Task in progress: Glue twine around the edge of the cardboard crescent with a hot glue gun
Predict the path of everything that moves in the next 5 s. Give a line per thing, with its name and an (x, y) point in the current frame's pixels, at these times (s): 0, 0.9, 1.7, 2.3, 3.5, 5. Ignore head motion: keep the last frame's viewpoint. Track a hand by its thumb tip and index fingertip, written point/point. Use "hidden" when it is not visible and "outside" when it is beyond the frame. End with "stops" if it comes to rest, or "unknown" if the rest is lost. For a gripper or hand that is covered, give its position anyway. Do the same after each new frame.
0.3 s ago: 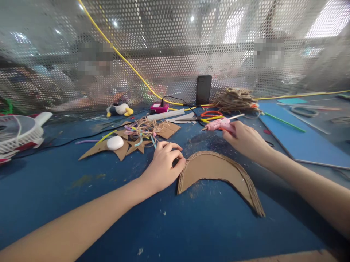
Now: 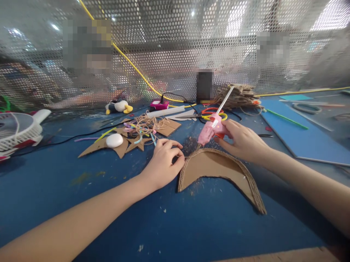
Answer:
pink hot glue gun: (211, 130) (206, 135) (209, 134) (209, 135) (225, 132) (225, 132)
cardboard crescent edged with twine: (220, 167) (220, 167) (220, 167) (220, 167) (221, 174) (224, 181)
left hand: (182, 156)/(182, 162) (183, 157)/(182, 161) (184, 159)/(182, 162) (184, 159)/(182, 163) (186, 159)/(185, 162) (190, 164)/(189, 167)
right hand: (217, 138)/(223, 136) (218, 141)/(216, 137) (222, 135)/(216, 131) (223, 137)/(211, 128) (213, 156)/(199, 156) (213, 160)/(205, 163)

